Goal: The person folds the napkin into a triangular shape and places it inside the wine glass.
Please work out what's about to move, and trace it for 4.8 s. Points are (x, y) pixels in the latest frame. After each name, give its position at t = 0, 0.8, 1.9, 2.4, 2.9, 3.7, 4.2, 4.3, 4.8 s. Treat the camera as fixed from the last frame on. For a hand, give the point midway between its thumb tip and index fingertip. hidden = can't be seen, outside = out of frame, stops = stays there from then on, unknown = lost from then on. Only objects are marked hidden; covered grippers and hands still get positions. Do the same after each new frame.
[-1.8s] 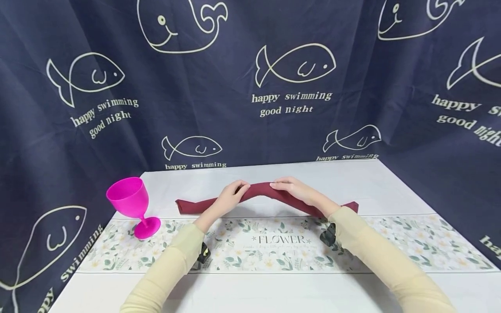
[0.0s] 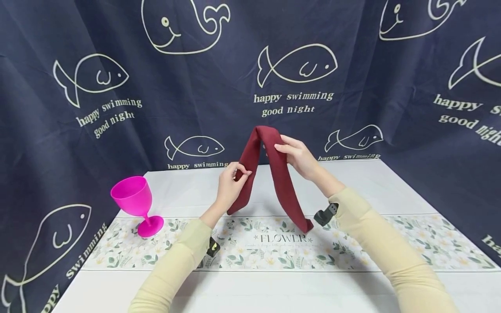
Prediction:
dark red cloth napkin: (274, 155) (278, 160) (272, 163) (272, 166) (273, 168) (273, 158) stops
left hand: (252, 170) (270, 173) (278, 173) (276, 176) (277, 180) (276, 171) (275, 172) (274, 173) (278, 175)
right hand: (277, 142) (280, 128) (278, 122) (279, 126) (279, 130) (280, 115) stops

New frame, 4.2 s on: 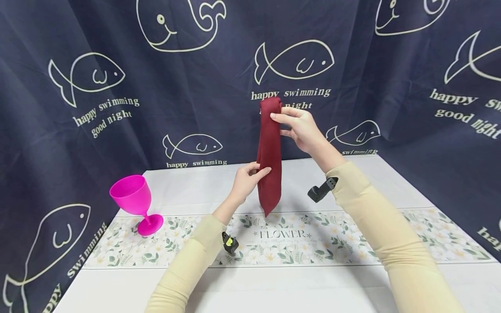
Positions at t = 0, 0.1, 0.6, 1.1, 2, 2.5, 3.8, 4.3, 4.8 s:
dark red cloth napkin: (270, 154) (270, 153) (273, 155) (272, 156) (268, 158) (267, 157) (271, 153) (276, 151) (282, 153)
left hand: (273, 169) (272, 170) (276, 172) (270, 166) (271, 168) (267, 165) (264, 166) (237, 170) (198, 169)
right hand: (276, 113) (276, 113) (277, 113) (283, 111) (273, 129) (270, 143) (272, 150) (278, 149) (284, 150)

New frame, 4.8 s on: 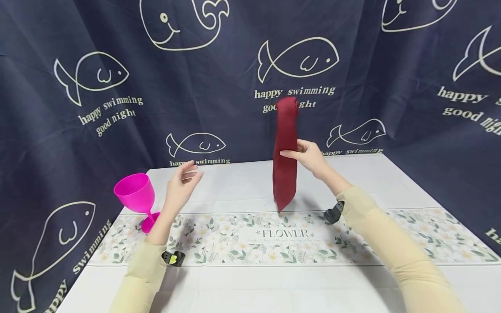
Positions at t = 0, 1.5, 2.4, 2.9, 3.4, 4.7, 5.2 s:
dark red cloth napkin: (286, 152) (296, 149) (301, 150) (303, 150) (305, 149) (309, 148) (313, 147)
pink plastic wine glass: (141, 201) (141, 201) (141, 198) (153, 190) (172, 185) (222, 179) (238, 175)
left hand: (201, 168) (130, 178) (137, 187) (151, 179) (174, 173) (226, 168) (242, 165)
right hand: (288, 149) (298, 145) (303, 145) (305, 145) (308, 144) (312, 143) (314, 141)

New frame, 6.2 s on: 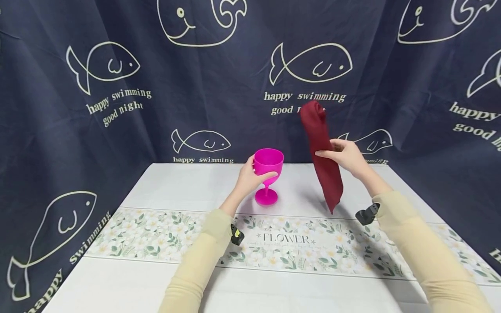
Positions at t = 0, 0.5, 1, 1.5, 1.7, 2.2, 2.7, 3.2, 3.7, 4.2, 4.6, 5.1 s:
dark red cloth napkin: (323, 155) (320, 153) (310, 151) (307, 142) (306, 139) (302, 138) (296, 144) (293, 152) (290, 156) stops
left hand: (271, 163) (275, 166) (275, 168) (276, 168) (275, 169) (275, 169) (275, 168) (276, 168) (276, 168) (275, 166) (274, 155) (283, 149)
right hand: (324, 150) (320, 150) (312, 152) (309, 141) (308, 137) (303, 136) (297, 144) (295, 150) (295, 153) (300, 154) (305, 159) (302, 161)

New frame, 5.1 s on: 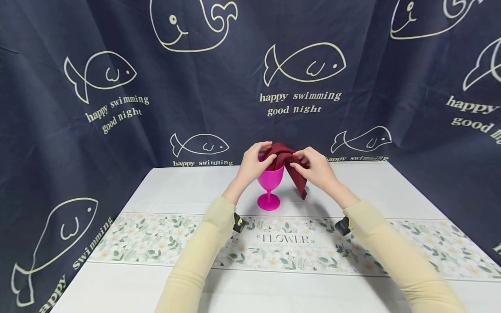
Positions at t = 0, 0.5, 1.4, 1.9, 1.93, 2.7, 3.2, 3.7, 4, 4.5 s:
dark red cloth napkin: (285, 156) (287, 158) (286, 157) (284, 155) (284, 154) (281, 152) (279, 153) (276, 157) (259, 156) (256, 157)
left hand: (278, 149) (285, 145) (278, 150) (280, 146) (280, 145) (271, 135) (271, 135) (266, 132) (252, 135) (241, 143)

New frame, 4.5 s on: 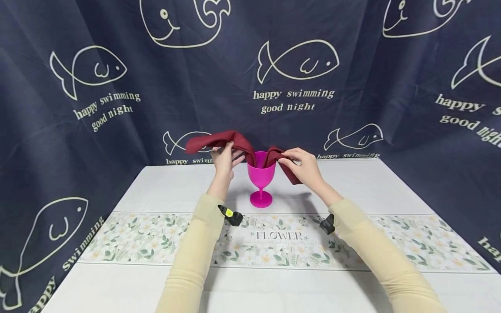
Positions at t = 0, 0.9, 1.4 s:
left hand: (235, 141) (229, 147) (230, 151)

